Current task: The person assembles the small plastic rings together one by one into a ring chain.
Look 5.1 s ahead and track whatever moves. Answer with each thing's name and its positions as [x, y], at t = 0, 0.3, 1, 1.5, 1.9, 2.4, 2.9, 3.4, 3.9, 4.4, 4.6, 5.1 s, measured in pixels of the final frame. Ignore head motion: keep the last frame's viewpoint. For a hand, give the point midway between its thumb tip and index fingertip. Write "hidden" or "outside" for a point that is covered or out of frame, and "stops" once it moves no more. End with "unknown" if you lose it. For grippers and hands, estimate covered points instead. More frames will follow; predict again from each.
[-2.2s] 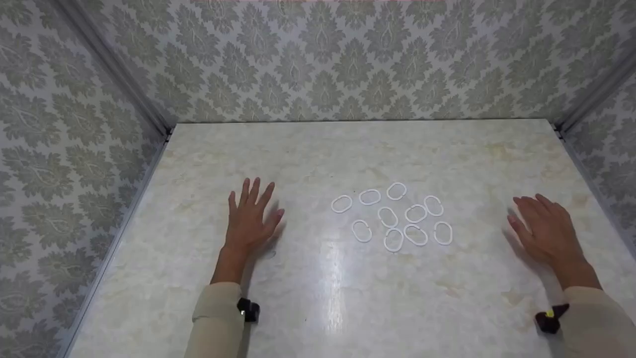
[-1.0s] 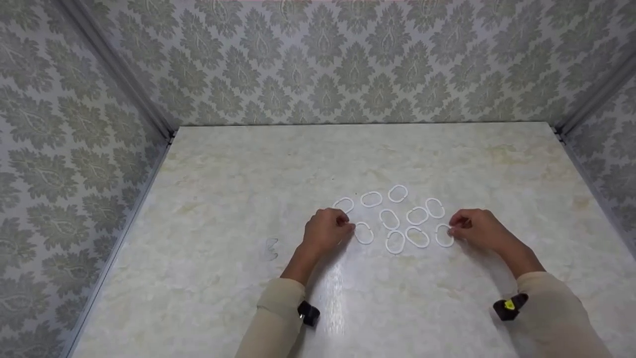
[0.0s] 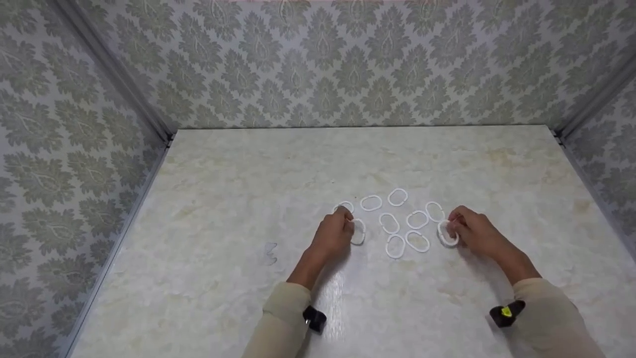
white oval plastic ring: [357, 232] [365, 224] [384, 221] [390, 225] [386, 222] [381, 225] [376, 227] [373, 227] [372, 229] [374, 230] [375, 230] [378, 234]
white oval plastic ring: [448, 233] [434, 222] [406, 217] [397, 222] [397, 217] [394, 219] [389, 223] [386, 225] [384, 226] [386, 229] [386, 231] [387, 238]
white oval plastic ring: [396, 246] [396, 246] [396, 246] [396, 246] [396, 246] [396, 246] [396, 246] [395, 246] [398, 241] [404, 227] [405, 222] [402, 221]
left hand: [347, 220] [355, 214] [372, 221] [379, 226] [381, 222] [379, 225] [373, 229] [371, 230] [369, 232] [371, 234] stops
right hand: [444, 221] [432, 214] [405, 209] [396, 212] [398, 212] [393, 220] [392, 223] [388, 243] [391, 241] [395, 223] [399, 216] [400, 212]

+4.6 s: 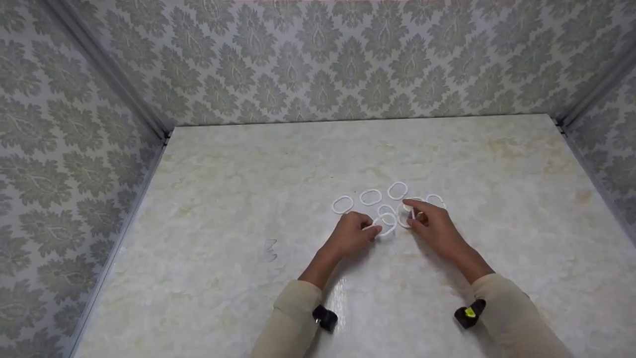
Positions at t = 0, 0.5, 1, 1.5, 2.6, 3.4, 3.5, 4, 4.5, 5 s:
white oval plastic ring: [375, 225] [378, 228] [379, 230] [380, 232] [367, 244] [357, 236] [356, 235] hidden hidden hidden
white oval plastic ring: [386, 225] [388, 232] [387, 234] [391, 236] [385, 248] [376, 242] [376, 237] hidden hidden hidden
white oval plastic ring: [405, 216] [402, 215] [398, 222] [395, 225] [405, 249] [395, 243] [394, 237] [393, 240] stops
left hand: [371, 230] [371, 231] [372, 234] [373, 236] [362, 241] [347, 230] [347, 228] [382, 239] [383, 248] [383, 248]
right hand: [399, 210] [400, 206] [394, 212] [389, 215] [395, 235] [396, 251] [396, 244] [397, 243] [399, 240] [422, 222]

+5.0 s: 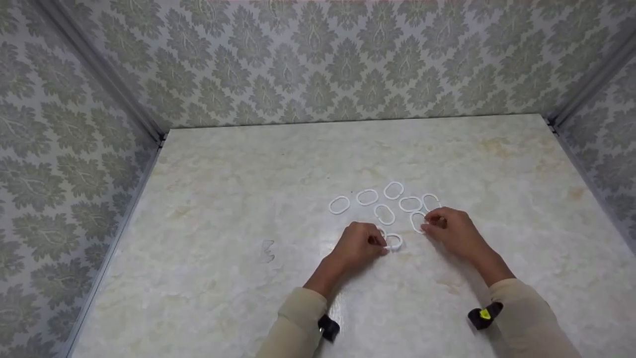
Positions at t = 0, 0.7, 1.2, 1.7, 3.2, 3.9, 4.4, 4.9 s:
white oval plastic ring: [418, 222] [417, 220] [412, 222] [410, 240] [406, 236] [403, 234] [404, 234] [398, 237]
left hand: [381, 248] [381, 247] [380, 247] [381, 246] [377, 247] [387, 232] [394, 235] [385, 237]
right hand: [419, 221] [418, 222] [414, 221] [403, 229] [407, 230] [405, 231] [406, 231] [400, 234]

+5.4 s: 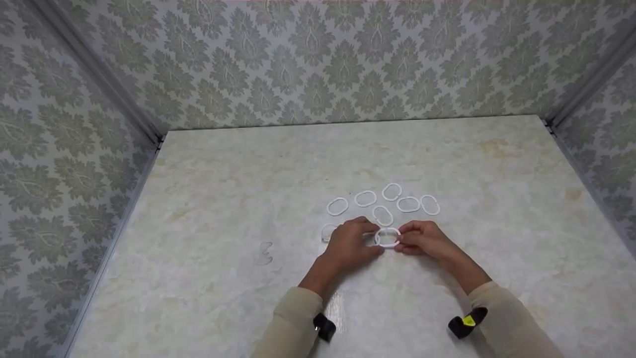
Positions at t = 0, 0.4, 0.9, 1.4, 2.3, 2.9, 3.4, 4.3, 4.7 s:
white oval plastic ring: [429, 204] [429, 204] [429, 204] [429, 204] [430, 203] [433, 203] [433, 204] [424, 216] [411, 219]
right hand: [391, 235] [390, 236] [399, 230] [437, 209] [427, 206] [430, 205] [433, 206] [422, 205] [410, 207]

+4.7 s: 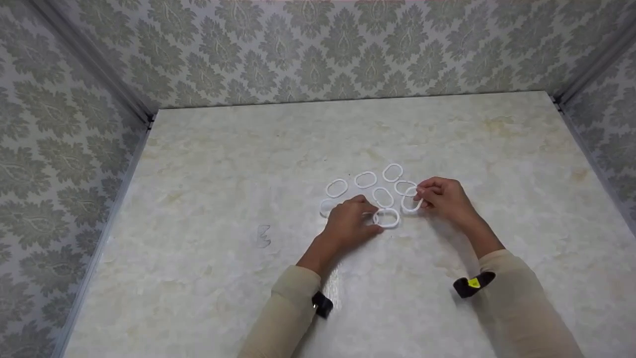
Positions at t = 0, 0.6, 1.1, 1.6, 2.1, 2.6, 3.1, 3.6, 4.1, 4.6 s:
white oval plastic ring: [411, 201] [395, 208] [390, 212] [394, 212] [395, 215] [394, 216] [394, 218] [403, 218] stops
right hand: [411, 189] [392, 197] [385, 198] [388, 199] [389, 202] [390, 204] [390, 204] [399, 206] [410, 212] [408, 211]

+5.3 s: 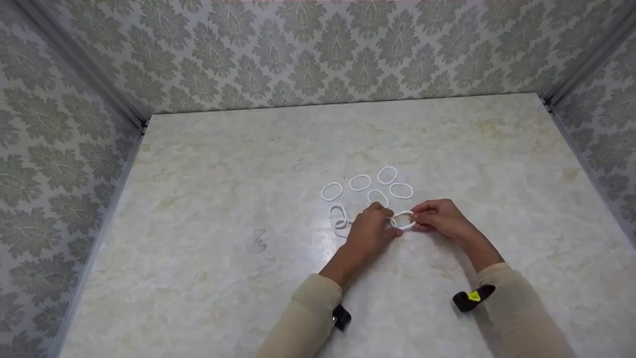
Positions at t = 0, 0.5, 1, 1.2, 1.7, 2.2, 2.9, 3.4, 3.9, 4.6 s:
right hand: [404, 214] [404, 215] [405, 215] [404, 216] [409, 200] [406, 188] [398, 188] [398, 189] [400, 190] [409, 192]

